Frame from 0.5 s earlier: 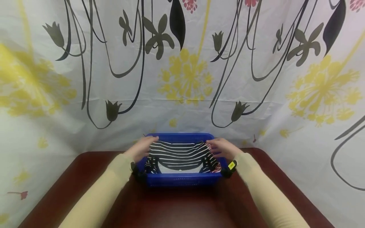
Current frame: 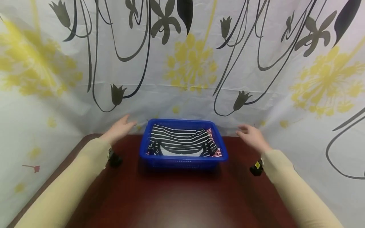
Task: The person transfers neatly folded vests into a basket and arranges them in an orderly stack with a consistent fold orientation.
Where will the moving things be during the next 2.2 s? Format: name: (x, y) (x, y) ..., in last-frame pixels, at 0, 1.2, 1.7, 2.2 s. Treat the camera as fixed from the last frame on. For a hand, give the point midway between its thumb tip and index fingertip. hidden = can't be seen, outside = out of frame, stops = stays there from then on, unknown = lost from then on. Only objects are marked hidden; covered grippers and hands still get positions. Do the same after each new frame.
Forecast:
left hand: (136, 118) (125, 148) (125, 149) (126, 146)

